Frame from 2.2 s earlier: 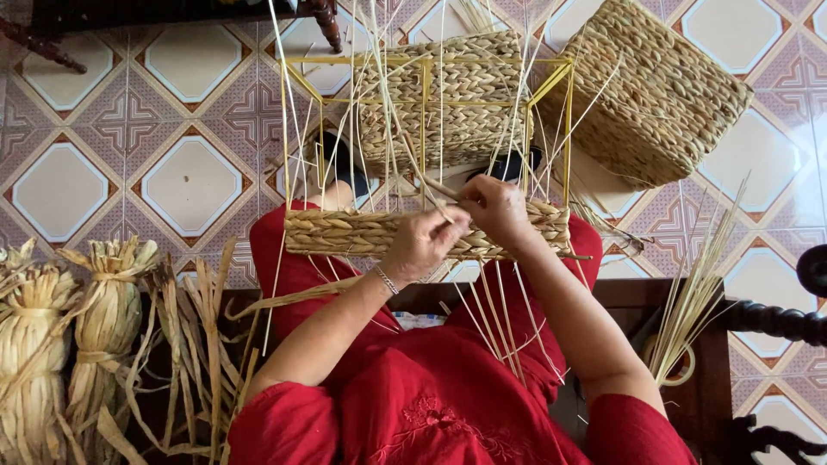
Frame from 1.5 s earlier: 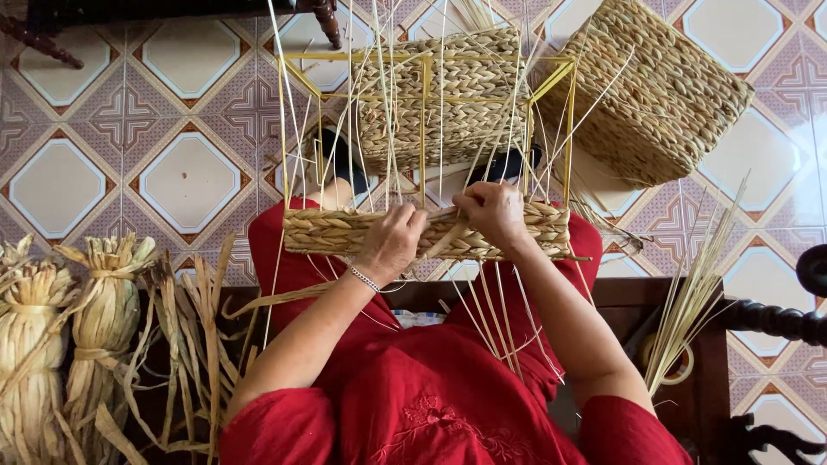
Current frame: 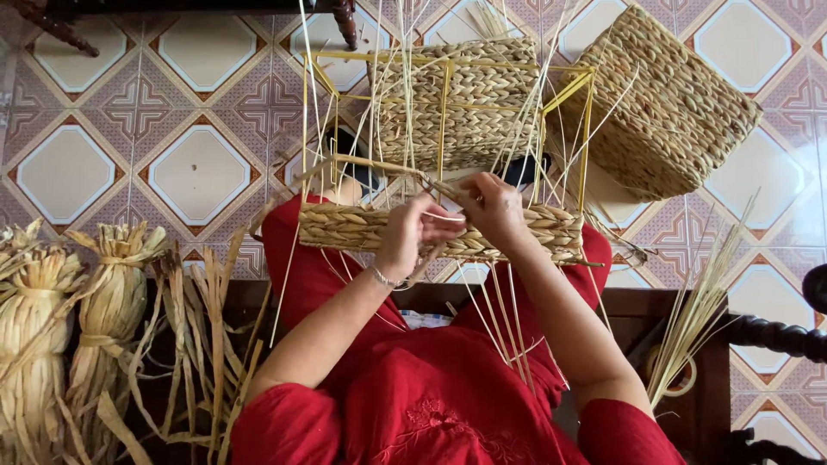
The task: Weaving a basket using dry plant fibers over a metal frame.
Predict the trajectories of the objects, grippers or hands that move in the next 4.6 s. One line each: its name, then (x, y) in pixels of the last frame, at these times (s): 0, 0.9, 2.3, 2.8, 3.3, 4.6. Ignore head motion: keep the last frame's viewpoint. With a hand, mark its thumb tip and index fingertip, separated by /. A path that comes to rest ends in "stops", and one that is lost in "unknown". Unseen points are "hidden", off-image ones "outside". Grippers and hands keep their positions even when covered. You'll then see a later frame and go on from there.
tapered dried fiber strand: (368, 163) (348, 205) (324, 237) (333, 238) (344, 163) (334, 223)
short dried fiber strand: (433, 252) (432, 223) (438, 216) (409, 210) hidden (406, 224)
left hand: (424, 196)/(440, 213) (439, 239)/(414, 210) (432, 201)/(430, 193) (396, 218)/(366, 177) (430, 202)/(421, 199) (377, 212)/(375, 215)
right hand: (463, 194)/(466, 186) (459, 190)/(470, 165) (458, 199)/(456, 179) (458, 193)/(456, 179) (439, 203)/(437, 198) (434, 196)/(443, 198)

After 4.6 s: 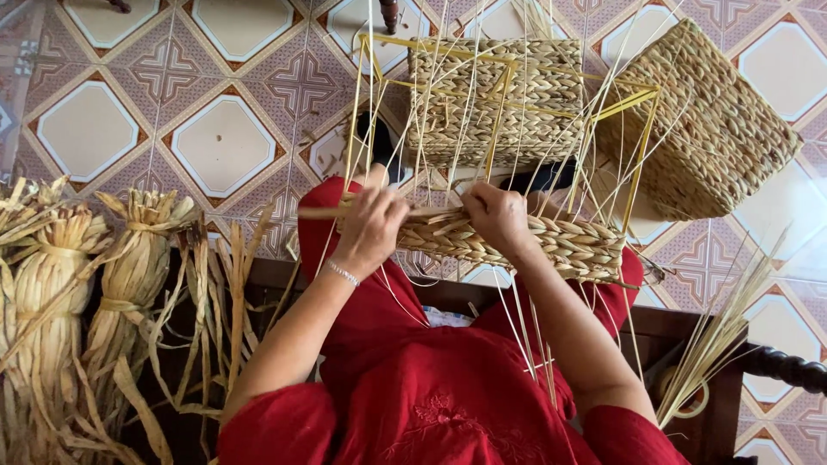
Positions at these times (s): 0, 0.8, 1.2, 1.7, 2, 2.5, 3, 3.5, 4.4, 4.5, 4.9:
partly woven basket on yellow metal frame: (473, 238) (478, 239) (481, 237) (481, 238) (483, 236) (489, 231) (479, 229) (480, 226) (493, 233) stops
long dried fiber strand: hidden hidden hidden hidden hidden (211, 322) (229, 300) (205, 285) (330, 249) stops
tapered dried fiber strand: (362, 212) (366, 234) (353, 256) (344, 255) (346, 252) (377, 245) (371, 247) (375, 245) (368, 243) (368, 243) (412, 235)
left hand: (405, 206)/(403, 209) (462, 185)/(454, 185) (459, 225)/(455, 228) (440, 209)/(435, 200) (441, 199)/(430, 199) (360, 202)/(354, 201) (271, 216)/(257, 219) (201, 232)/(214, 226) (457, 202)/(458, 196) (453, 199)/(456, 198) (400, 245)/(391, 241)
right hand: (465, 195)/(473, 199) (454, 215)/(458, 212) (457, 202)/(459, 199) (452, 211)/(452, 193) (464, 197)/(474, 196) (465, 181)/(470, 178) (461, 191)/(460, 181) (462, 193)/(460, 185) (475, 202)/(478, 199) (474, 193)/(478, 189) (461, 184)/(451, 182)

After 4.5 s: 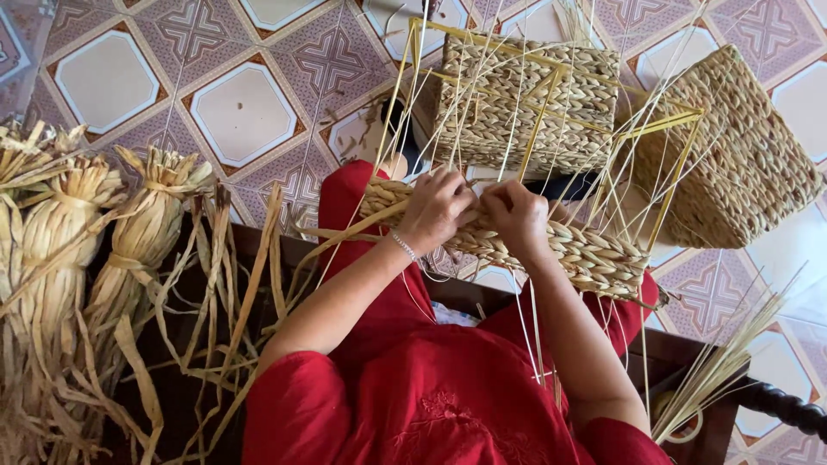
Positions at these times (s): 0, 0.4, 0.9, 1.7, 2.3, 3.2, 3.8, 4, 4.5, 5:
partly woven basket on yellow metal frame: (501, 239) (501, 239) (505, 236) (516, 242) stops
long dried fiber strand: (339, 239) (342, 243) (315, 234) (317, 137) (378, 266) (298, 148) (406, 143) (406, 141) (363, 208) (350, 247)
tapered dried fiber strand: (375, 236) (420, 233) (355, 141) (394, 226) (355, 175) (349, 221) hidden hidden hidden (381, 202)
left hand: (465, 201)/(468, 200) (407, 241)/(398, 236) (441, 191)/(438, 192) (406, 152)/(406, 151) (422, 199)/(423, 182) (425, 174)/(426, 170) (465, 172)/(463, 161) (437, 168)/(444, 174) (430, 189)/(439, 165) (346, 195)/(321, 172)
right hand: (487, 197)/(491, 194) (475, 187)/(465, 183) (471, 199)/(469, 192) (475, 195)/(475, 189) (464, 199)/(462, 195) (458, 200)/(460, 198) (464, 208)/(465, 199) (465, 201)/(466, 196) (459, 198)/(459, 205) (466, 190)/(471, 186)

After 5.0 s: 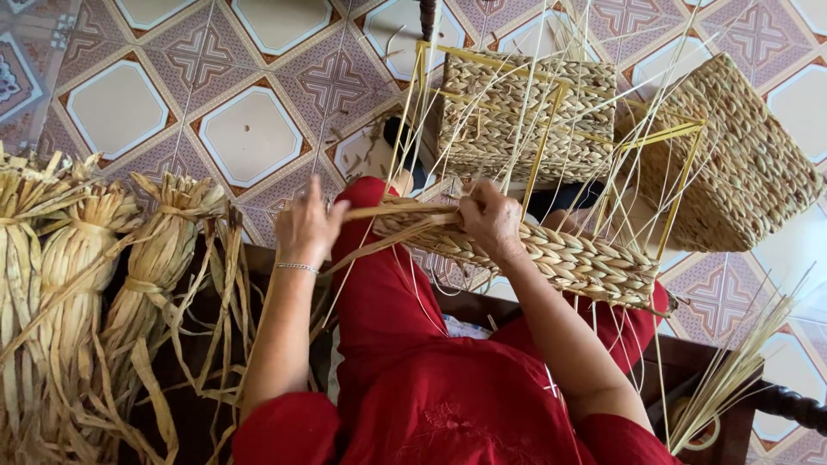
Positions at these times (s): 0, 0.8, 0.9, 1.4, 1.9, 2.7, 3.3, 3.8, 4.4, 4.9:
long dried fiber strand: (351, 256) (371, 114) (367, 71) (327, 263) (365, 245) (364, 133) (413, 114) (324, 232) (345, 207) (387, 112)
tapered dried fiber strand: (381, 211) (342, 216) (344, 218) (378, 139) (326, 199) (328, 189) (384, 220) (360, 208) (331, 195) (334, 183)
left hand: (347, 204)/(321, 183) (440, 194)/(435, 188) (434, 187)/(433, 190) (420, 201)/(420, 204) (399, 201)/(399, 194) (408, 176)/(399, 175) (401, 162)/(399, 164) (406, 178)/(398, 159) (374, 216)/(368, 209) (418, 169)/(413, 173)
right hand: (464, 196)/(469, 192) (452, 198)/(450, 193) (451, 201)/(449, 198) (448, 194)/(447, 190) (447, 191)/(451, 196) (439, 193)/(436, 188) (443, 190)/(443, 187) (433, 194)/(432, 188) (432, 183)/(425, 181) (434, 187)/(434, 186)

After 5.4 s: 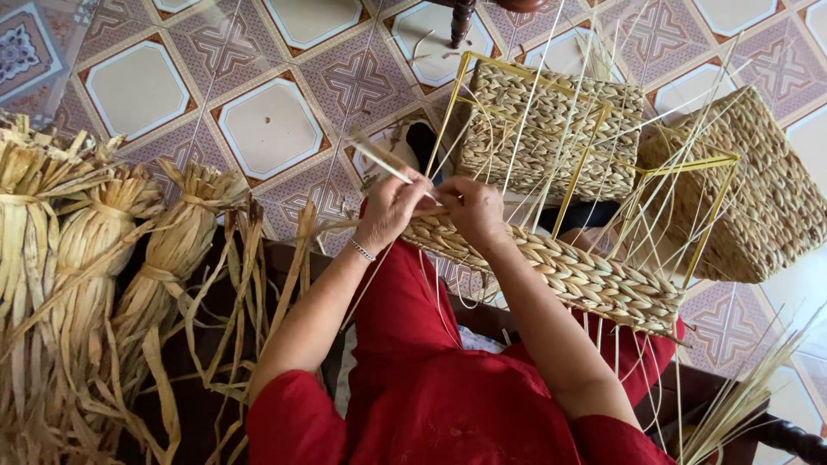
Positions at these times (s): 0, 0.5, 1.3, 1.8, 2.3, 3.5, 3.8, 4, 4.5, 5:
long dried fiber strand: (355, 222) (360, 218) (404, 91) (419, 117) (432, 131) (401, 110) (546, 135) (551, 135) (559, 137) (521, 114)
tapered dried fiber strand: (394, 168) (340, 194) (333, 196) (345, 199) (339, 217) (336, 224) (348, 217) (336, 190) (396, 199) (415, 185)
left hand: (419, 180)/(426, 185) (407, 197)/(401, 195) (422, 171)/(416, 174) (400, 174)/(394, 175) (400, 177)/(405, 171) (411, 156)/(409, 151) (409, 228)/(394, 230) (405, 213)/(392, 203) (408, 192)/(393, 187) (413, 183)/(415, 177)
right hand: (445, 191)/(443, 189) (441, 192)/(444, 197) (436, 189)/(438, 188) (440, 188)/(446, 183) (430, 183)/(433, 168) (415, 195)/(417, 175) (435, 184)/(432, 181) (438, 181)/(435, 181) (439, 184)/(437, 184) (440, 185)/(431, 178)

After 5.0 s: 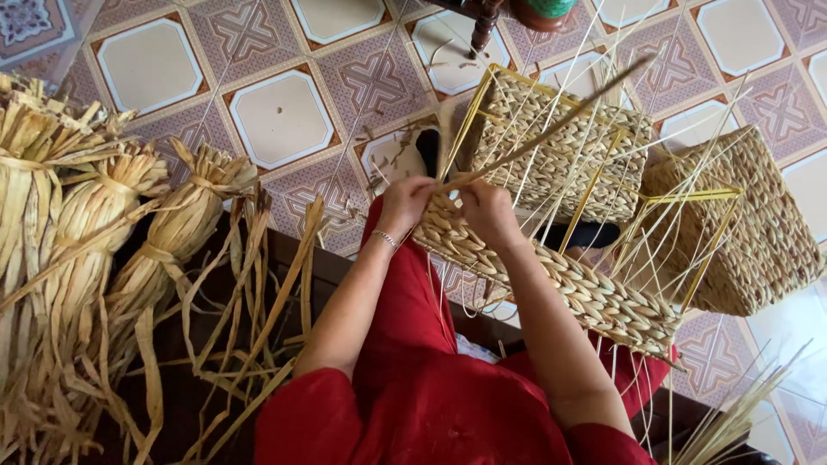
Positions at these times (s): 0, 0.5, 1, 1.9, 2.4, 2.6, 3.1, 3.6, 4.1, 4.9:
partly woven basket on yellow metal frame: (545, 276) (541, 275) (545, 280) (545, 291) (550, 289) stops
long dried fiber strand: (549, 129) (413, 127) (293, 177) (359, 162) (486, 159) (375, 91) (488, 144) (571, 267) (507, 234) (541, 224)
tapered dried fiber strand: (433, 189) hidden hidden (494, 309) (497, 292) (497, 292) (481, 272) (484, 264) hidden hidden
left hand: (432, 187)/(434, 181) (442, 188)/(447, 197) (421, 198)/(426, 191) (429, 201)/(428, 191) (449, 208)/(456, 198) (452, 209)/(451, 192) (470, 215)/(470, 207) (461, 197)/(459, 191) (449, 237)/(466, 227) (479, 221)/(476, 210)
right hand: (461, 191)/(452, 182) (455, 181)/(464, 165) (446, 192)/(448, 183) (467, 269)/(463, 253) (478, 226)/(477, 212) (469, 208)/(472, 196) (476, 202)/(481, 201) (473, 228)/(490, 231) (482, 207)/(488, 210) (488, 215)/(501, 219)

